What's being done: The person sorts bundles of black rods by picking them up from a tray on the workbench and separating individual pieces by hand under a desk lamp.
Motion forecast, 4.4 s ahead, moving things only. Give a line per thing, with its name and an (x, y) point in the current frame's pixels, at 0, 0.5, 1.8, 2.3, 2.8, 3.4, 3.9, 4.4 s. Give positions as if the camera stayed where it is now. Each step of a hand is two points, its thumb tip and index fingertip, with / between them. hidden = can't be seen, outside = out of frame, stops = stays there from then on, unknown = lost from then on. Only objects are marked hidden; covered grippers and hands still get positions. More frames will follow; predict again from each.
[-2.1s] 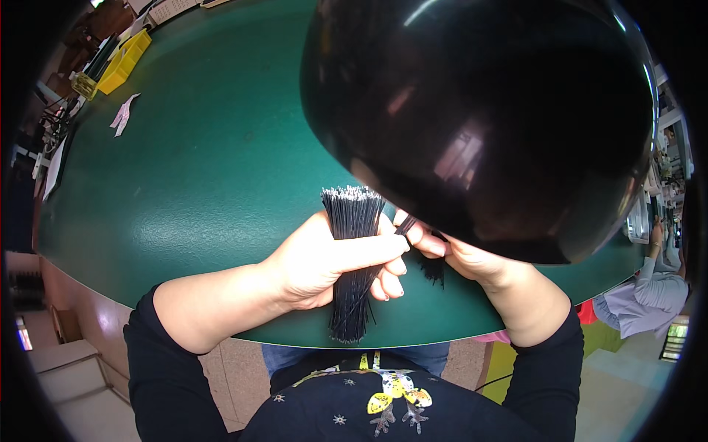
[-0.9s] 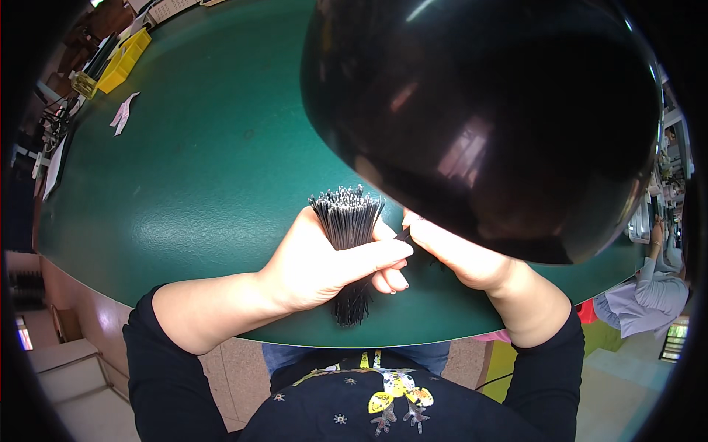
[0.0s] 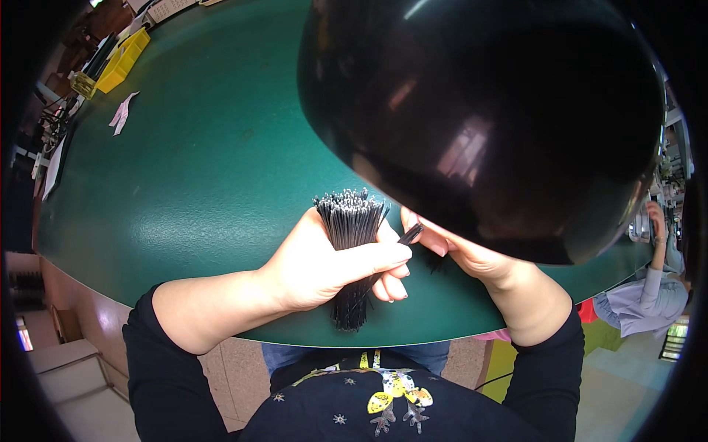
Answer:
large bundle of black rods: (352, 256) (366, 237) (349, 262) (318, 263) (319, 251) (325, 266) (329, 234) (343, 251)
small bundle of black rods: (438, 261) (444, 239) hidden (438, 249) (468, 247) (532, 145) (544, 118) hidden
left hand: (400, 248)/(394, 260) (414, 231)/(410, 241) (391, 244)/(407, 240) (378, 256)/(387, 260) (377, 253)/(396, 235) (376, 261)/(378, 246) (356, 193)/(371, 209) (394, 232)/(402, 243)
right hand: (448, 227)/(408, 201) (458, 199)/(398, 198) (409, 240)/(397, 231) (454, 192)/(434, 219) (422, 239)/(404, 247) (445, 160)/(440, 170) (548, 103)/(556, 107) unknown

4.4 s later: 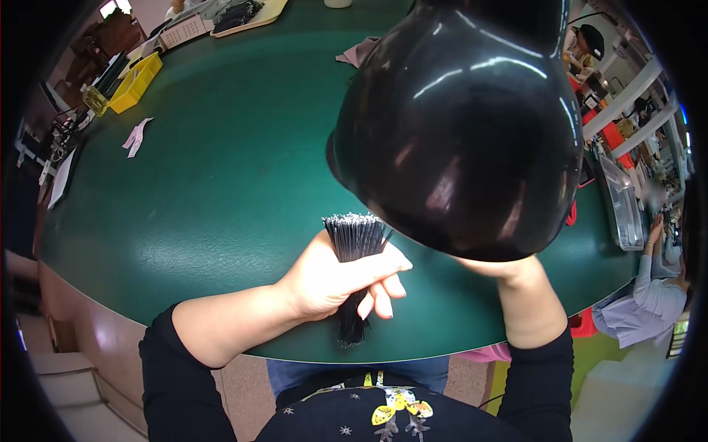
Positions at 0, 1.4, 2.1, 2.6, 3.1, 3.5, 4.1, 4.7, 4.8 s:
large bundle of black rods: (355, 274) (353, 286) (356, 286) (354, 283) (356, 284) (356, 283) (358, 286) stops
left hand: (398, 258)/(404, 267) (374, 280)/(381, 282) (388, 281)/(391, 289) (384, 272)/(383, 282) (381, 274)/(388, 281) (380, 276)/(388, 284) (380, 277)/(389, 290) (395, 285)/(398, 301) (400, 287)/(403, 302)

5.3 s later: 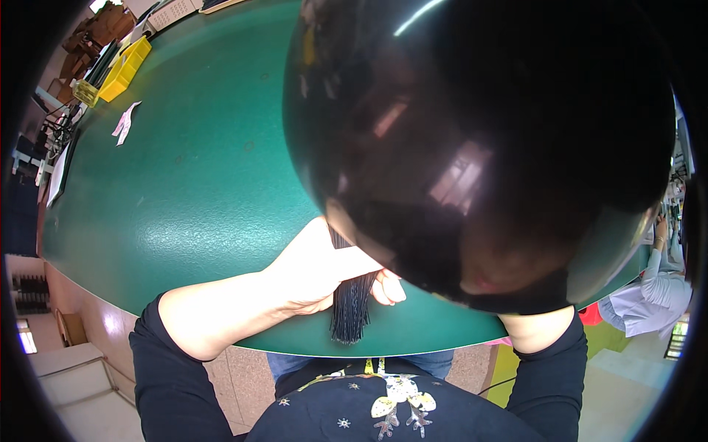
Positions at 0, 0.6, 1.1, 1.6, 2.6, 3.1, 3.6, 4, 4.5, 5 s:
left hand: (378, 259)/(388, 272) (389, 264)/(394, 279) (391, 259)/(397, 270) (386, 254)/(398, 262) (387, 258)/(402, 271) (392, 260)/(404, 271) (400, 256)/(407, 266) (386, 248)/(398, 261) (391, 248)/(407, 263) (398, 262)/(408, 271)
right hand: (458, 268)/(444, 226) (456, 259)/(438, 216) (452, 249)/(434, 206) unknown

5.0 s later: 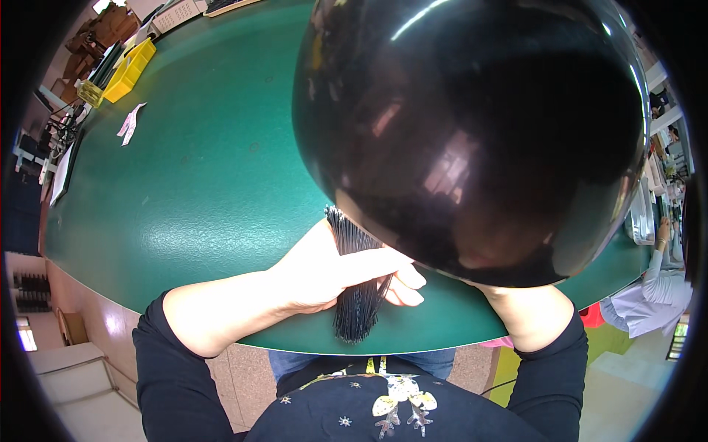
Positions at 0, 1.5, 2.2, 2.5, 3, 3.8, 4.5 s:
left hand: (400, 258)/(410, 268) (406, 249)/(411, 252) (394, 254)/(401, 247) (390, 247)/(397, 251) (395, 245)/(399, 251) (408, 249)/(407, 257) (404, 255)/(409, 260)
right hand: (484, 267)/(482, 199) (417, 230)/(411, 219) (422, 217)/(416, 212) (418, 226)/(413, 164) (417, 226)/(419, 161) (434, 208)/(426, 223) (426, 237)/(411, 231)

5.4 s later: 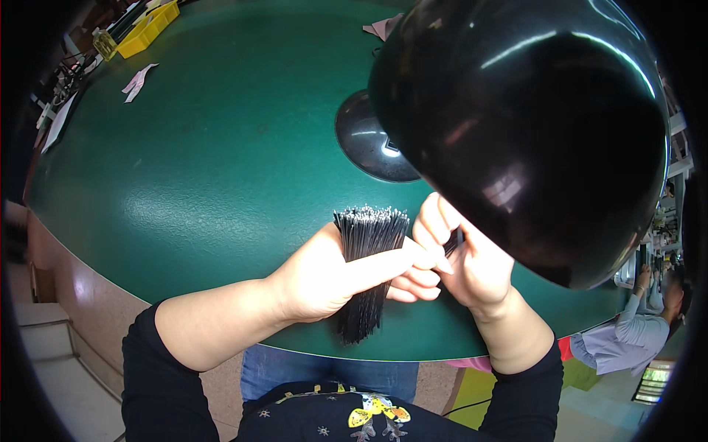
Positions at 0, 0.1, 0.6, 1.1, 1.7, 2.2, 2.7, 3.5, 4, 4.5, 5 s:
large bundle of black rods: (366, 272) (364, 272) (357, 260) (356, 262) (355, 257) (355, 257) (353, 259) (355, 264) (358, 264) stops
small bundle of black rods: (452, 242) (450, 242) (438, 272) (454, 232) (457, 230) (458, 231) (437, 266) (446, 253) (453, 234) (453, 235) (448, 232)
left hand: (419, 247)/(428, 259) (414, 259)/(424, 268) (403, 248)/(398, 256) (405, 254)/(402, 263) (403, 241)/(400, 256) (403, 241)/(398, 256) (397, 237)/(396, 255) (395, 236)/(397, 248) (401, 248)/(409, 253) (403, 245)/(414, 251) (410, 254)/(414, 264)
right hand: (466, 203)/(447, 222) (466, 193)/(441, 201) (438, 213)/(416, 231) (418, 238)/(421, 232) (420, 231)/(419, 232) (429, 211)/(416, 212) (445, 209)/(418, 224) (456, 213)/(422, 214) (418, 234)/(411, 234) (420, 227)/(404, 233) (415, 227)/(394, 234)

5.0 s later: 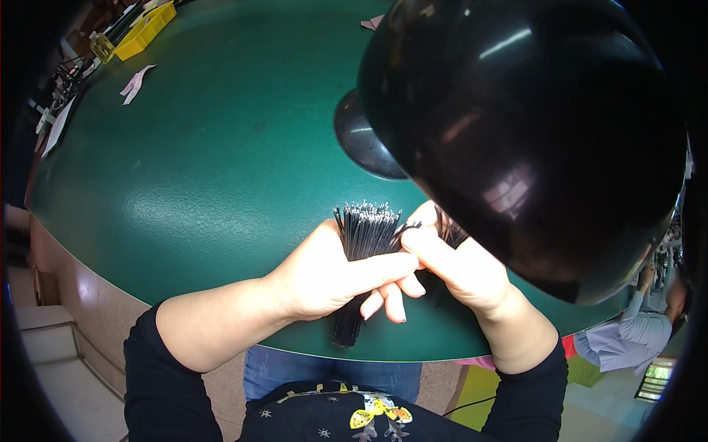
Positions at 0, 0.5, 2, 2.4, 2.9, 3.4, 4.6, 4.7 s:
small bundle of black rods: (451, 232) (441, 270) (452, 234) (456, 239) (455, 240) (430, 253) (424, 271) (427, 273)
left hand: (412, 255)/(417, 265) (404, 248)/(402, 261) (407, 253)/(414, 268) (404, 257)/(412, 268) (401, 250)/(415, 262) (409, 277)/(409, 253) (400, 249)/(398, 256) (397, 254)/(400, 257)
right hand: (418, 227)/(396, 234) (440, 212)/(412, 233) (430, 233)/(408, 232) (425, 245)/(422, 241) (437, 242)/(419, 241) (463, 227)/(455, 208) (421, 245)/(415, 218) (417, 247)/(415, 214)

